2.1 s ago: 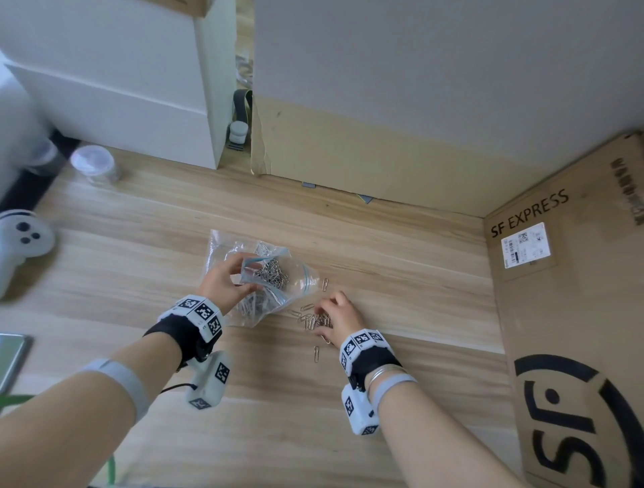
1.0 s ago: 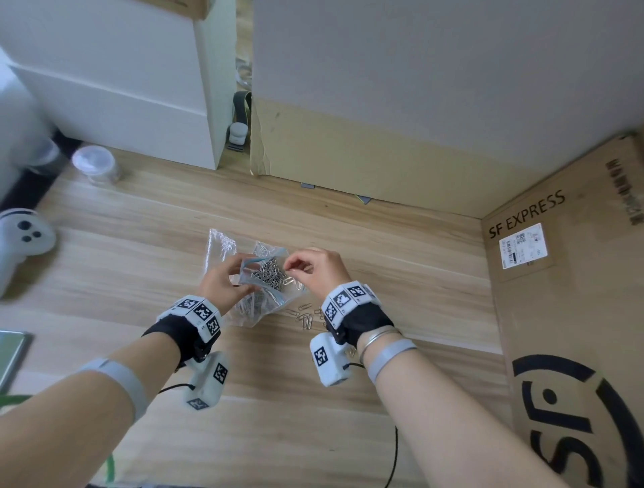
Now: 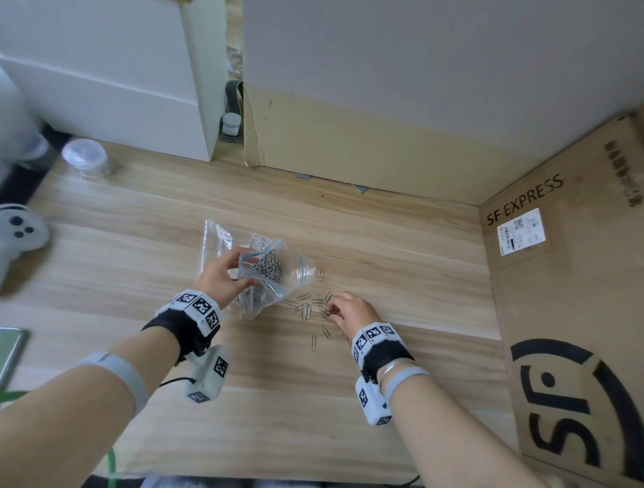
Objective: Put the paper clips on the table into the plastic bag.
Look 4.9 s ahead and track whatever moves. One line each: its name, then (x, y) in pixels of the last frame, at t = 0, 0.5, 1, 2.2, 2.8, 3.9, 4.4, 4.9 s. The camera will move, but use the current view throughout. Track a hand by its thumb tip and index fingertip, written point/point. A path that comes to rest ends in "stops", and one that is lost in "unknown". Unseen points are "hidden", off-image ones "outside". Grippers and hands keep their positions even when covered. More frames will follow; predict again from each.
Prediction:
right hand: (330, 316)/(328, 307) (330, 285)/(323, 283) (327, 257)/(322, 251) (315, 309)/(309, 311) (291, 264)/(283, 264) (329, 312)/(328, 307) (328, 313)/(323, 310) (324, 310)/(321, 308)

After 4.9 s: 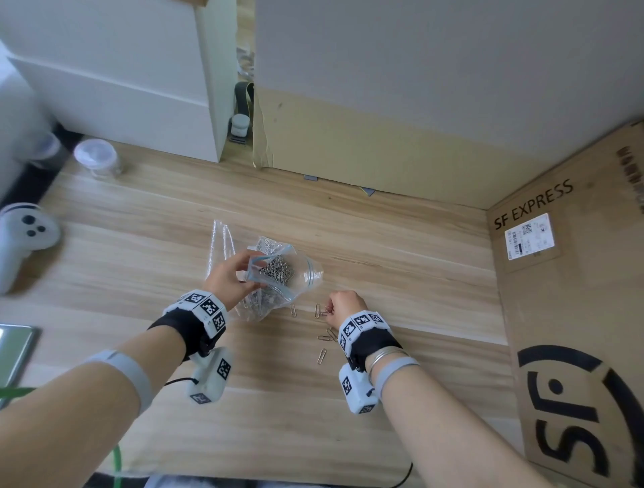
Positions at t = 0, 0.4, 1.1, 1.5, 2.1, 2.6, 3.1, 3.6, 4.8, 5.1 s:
bunch of metal paper clips: (326, 322) (338, 336) (338, 336) (350, 337) (334, 334) (334, 329) (335, 325) (339, 325) (331, 322) (331, 322)
right hand: (331, 312)/(328, 310) (334, 292)/(329, 291) (350, 316)/(353, 309) (360, 350)/(354, 318) (323, 359)/(320, 358) (323, 318)/(315, 317) (337, 320)/(323, 312) (338, 333)/(335, 319) (330, 283)/(324, 282) (293, 271)/(289, 268)

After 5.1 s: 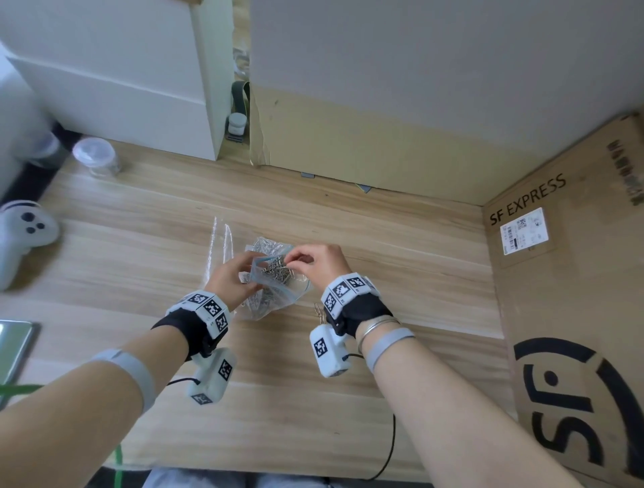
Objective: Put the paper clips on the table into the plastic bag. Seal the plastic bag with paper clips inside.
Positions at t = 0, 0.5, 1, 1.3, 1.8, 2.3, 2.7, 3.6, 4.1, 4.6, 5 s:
clear zip plastic bag: (267, 275) (269, 276) (269, 276) (270, 275) (269, 275) (267, 275) (269, 275) (269, 275) (266, 274) (271, 270) (288, 268)
bunch of metal paper clips: (321, 313) (330, 312) (327, 312) (326, 310) (320, 313) (320, 313) (320, 313) (301, 286) (290, 269) hidden hidden
left hand: (265, 284)/(268, 259) (264, 285)/(269, 259) (264, 284)/(269, 260) (263, 286)/(268, 259) (263, 285)/(269, 259) (264, 283)/(269, 259) (262, 284)/(268, 260) (262, 282)/(266, 259) (259, 282)/(266, 258) (273, 278)/(271, 241) (287, 261)/(289, 223)
right hand: (290, 265)/(286, 263) (337, 328)/(339, 315) (341, 318)/(334, 315) (341, 316)/(334, 312) (333, 309)/(334, 308) (296, 274)/(297, 272) (324, 305)/(324, 297) (318, 313)/(318, 310) (295, 267)/(299, 264) (311, 256)/(308, 268) (304, 274)/(301, 235)

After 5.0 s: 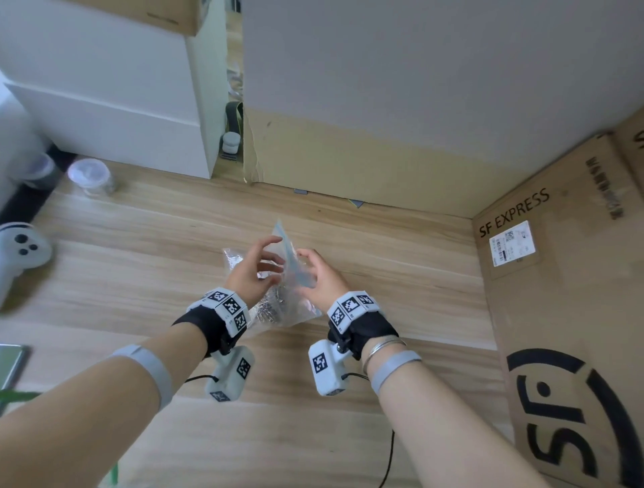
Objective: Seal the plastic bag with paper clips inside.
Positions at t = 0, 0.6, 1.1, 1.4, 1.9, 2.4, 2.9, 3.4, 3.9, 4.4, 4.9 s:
clear zip plastic bag: (281, 286) (320, 267) (316, 269) (324, 274) (326, 271) (311, 278) stops
left hand: (280, 278)/(281, 241) (284, 287)/(282, 282) (287, 292)/(287, 275) (298, 285)/(297, 275) (289, 230)/(300, 235) (299, 245)/(299, 237) (300, 246)/(297, 241) (299, 244)/(298, 251) (304, 244)/(300, 238) (301, 242)/(299, 248) (301, 240)/(295, 249)
right hand: (296, 291)/(293, 253) (347, 248)/(360, 219) (330, 291)/(334, 275) (347, 263)/(344, 267) (362, 245)/(365, 239) (302, 240)/(301, 235) (304, 245)/(304, 239) (303, 242)/(304, 239) (311, 242)/(311, 243) (309, 245)/(309, 244) (310, 243)/(316, 251)

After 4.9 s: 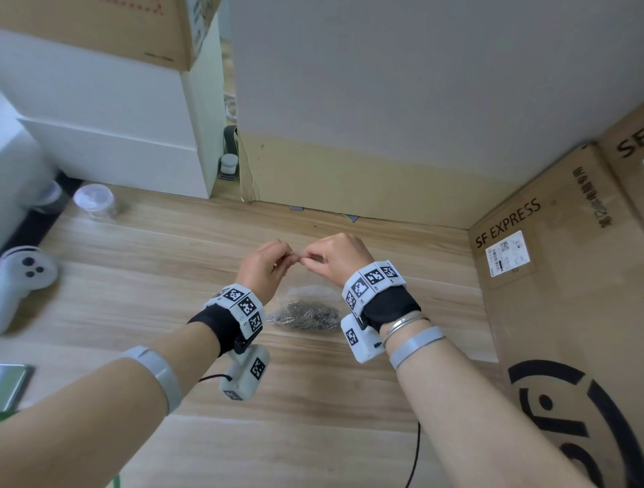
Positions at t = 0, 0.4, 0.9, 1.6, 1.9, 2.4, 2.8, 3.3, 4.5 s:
clear zip plastic bag: (308, 295) (310, 294) (310, 294) (312, 292) (320, 291) (321, 289) (319, 289) (312, 305) (340, 233)
left hand: (294, 256)/(288, 265) (294, 259)/(295, 260) (299, 266)/(298, 264) (290, 255)/(285, 262) (289, 252)/(283, 259) (296, 249)/(293, 234) (275, 277)/(274, 242) (281, 306)/(285, 276) (319, 219)/(315, 214)
right hand: (302, 259)/(309, 266) (308, 263)/(308, 260) (306, 264)/(308, 261) (329, 259)/(330, 262) (368, 264)/(368, 268) (358, 265)/(375, 258) (359, 283)/(374, 268) (331, 328)/(344, 292) (363, 232)/(366, 239)

